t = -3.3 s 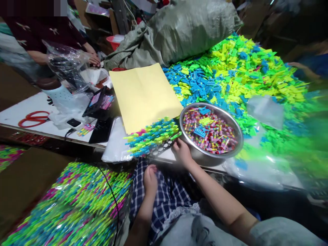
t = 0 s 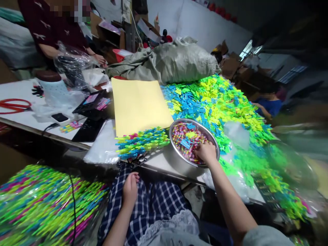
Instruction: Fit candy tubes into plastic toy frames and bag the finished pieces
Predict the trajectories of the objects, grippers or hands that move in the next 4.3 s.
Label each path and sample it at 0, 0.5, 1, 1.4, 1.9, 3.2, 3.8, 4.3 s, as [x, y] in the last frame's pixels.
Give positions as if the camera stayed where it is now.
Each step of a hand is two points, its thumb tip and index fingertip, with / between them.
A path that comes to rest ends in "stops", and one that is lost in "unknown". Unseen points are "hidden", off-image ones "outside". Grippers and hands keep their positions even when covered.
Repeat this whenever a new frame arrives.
blue plastic toy frame: [186, 143] [186, 143] [166, 175] [164, 181] [167, 182] [154, 186] [143, 191] [144, 195]
pink candy tube: hidden hidden hidden [179, 184] [176, 190] hidden [149, 200] [148, 205]
left hand: [134, 176]/[138, 175] [133, 176]/[136, 174] [149, 181]/[160, 180] [164, 185]/[160, 179] [170, 184]/[164, 179] [169, 184]/[168, 177] [159, 193]/[160, 191] [160, 193]/[163, 189]
right hand: [194, 150]/[199, 148] [191, 146]/[193, 142] [179, 175]/[173, 168] [179, 191]/[177, 177] [177, 195]/[174, 189] [168, 195]/[166, 191] [191, 152]/[186, 151] [197, 138]/[196, 136]

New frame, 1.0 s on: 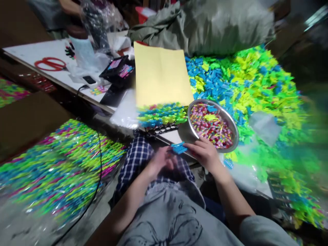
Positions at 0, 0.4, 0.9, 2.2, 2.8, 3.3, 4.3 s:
blue plastic toy frame: [178, 148] [174, 152] [176, 154] [164, 155] [155, 156] [156, 159] [164, 145]
yellow plastic toy frame: [211, 118] [211, 118] [211, 118] [211, 118] [211, 118] [212, 117] [182, 160]
pink candy tube: hidden [190, 158] [185, 162] hidden [160, 163] [159, 167] [169, 157]
left hand: [162, 149]/[172, 150] [176, 155]/[172, 150] [181, 156]/[175, 151] [180, 156]/[179, 150] [170, 160]/[170, 159] [171, 160]/[174, 158] [185, 162]/[179, 154]
right hand: [191, 150]/[186, 143] [189, 163]/[189, 152] [185, 166]/[183, 161] [177, 164]/[176, 161] [205, 133]/[201, 131] [216, 120]/[215, 118] [210, 132]/[211, 127]

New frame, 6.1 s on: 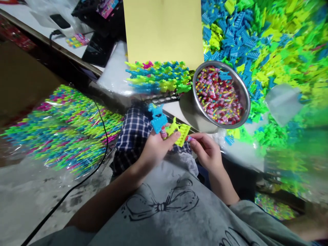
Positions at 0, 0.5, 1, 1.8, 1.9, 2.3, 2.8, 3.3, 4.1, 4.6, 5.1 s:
blue plastic toy frame: [158, 119] [142, 114] [154, 115] [157, 117] [157, 118] [158, 117] [160, 121] [155, 118] [146, 111] [142, 102] [161, 95]
yellow plastic toy frame: [179, 132] [166, 125] [175, 130] [175, 130] [174, 131] [174, 131] [171, 131] [168, 129] [161, 122] [185, 105] [179, 92]
pink candy tube: [163, 133] [150, 127] [161, 129] [163, 131] [162, 132] [163, 130] [161, 134] [157, 131] [150, 124] [146, 114] hidden
pink candy tube: [189, 139] [188, 136] [184, 137] [185, 139] [185, 140] [182, 139] [178, 139] [177, 138] [171, 129] hidden hidden
left hand: [178, 133]/[174, 129] [169, 125]/[168, 123] [179, 132]/[176, 126] [179, 133]/[173, 125] [178, 132]/[172, 124] [177, 133]/[173, 128] [174, 133]/[171, 123] [172, 130]/[170, 124] [163, 122]/[159, 116] [150, 117]/[152, 111] [162, 105]/[162, 103]
right hand: [191, 143]/[187, 139] [187, 140]/[186, 135] [188, 135]/[180, 140] [183, 142]/[179, 141] [182, 142]/[178, 141] [182, 140]/[180, 143] [178, 141]/[175, 139] [174, 141]/[172, 125] [173, 133]/[174, 126] [179, 114]/[179, 112] [175, 100]/[172, 100]

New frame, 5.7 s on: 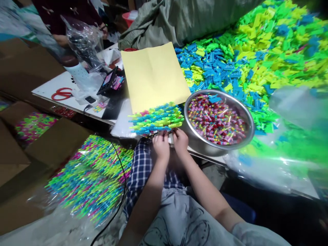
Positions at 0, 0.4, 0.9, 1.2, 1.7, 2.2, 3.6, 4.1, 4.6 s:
left hand: [167, 134]/[165, 131] [168, 134]/[165, 132] [166, 133]/[163, 135] [165, 134]/[163, 135] [165, 134]/[163, 134] [162, 133]/[160, 133] [154, 148]/[152, 143] unknown
right hand: [174, 131]/[171, 130] [172, 132]/[170, 131] [172, 132]/[170, 133] [172, 132]/[170, 134] [171, 131]/[168, 134] [174, 132]/[172, 130] [215, 111]/[208, 107] [215, 93]/[211, 94] [194, 77]/[195, 73]

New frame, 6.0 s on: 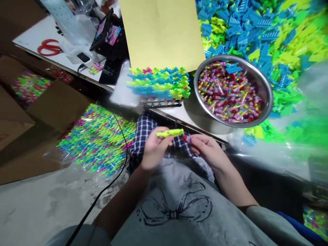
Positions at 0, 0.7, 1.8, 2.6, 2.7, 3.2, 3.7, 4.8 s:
yellow plastic toy frame: [170, 133] [171, 154] [170, 162] [165, 168] [166, 165] [161, 138] [175, 120] [170, 103]
pink candy tube: [187, 138] [187, 150] [184, 156] [179, 162] [179, 161] [171, 145] hidden hidden
left hand: [171, 136]/[170, 132] [164, 155]/[173, 149] [167, 166]/[175, 159] [160, 166]/[173, 163] [160, 162]/[172, 162] [162, 141]/[162, 136] [138, 111]/[140, 109] [148, 118]/[156, 123]
right hand: [192, 139]/[186, 142] [190, 148]/[184, 154] [190, 152]/[182, 159] [183, 162]/[184, 176] [182, 161]/[192, 178] [171, 149]/[169, 153] [172, 131]/[173, 130] [164, 109]/[163, 111]

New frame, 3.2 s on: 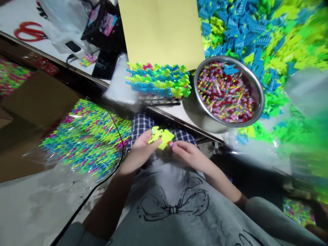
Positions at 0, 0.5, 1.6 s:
yellow plastic toy frame: [161, 137] [175, 119] [170, 102]
left hand: [163, 140]/[162, 135] [137, 109]/[138, 107] [146, 116]/[154, 122]
right hand: [173, 148]/[170, 153] [172, 131]/[173, 129] [163, 108]/[162, 110]

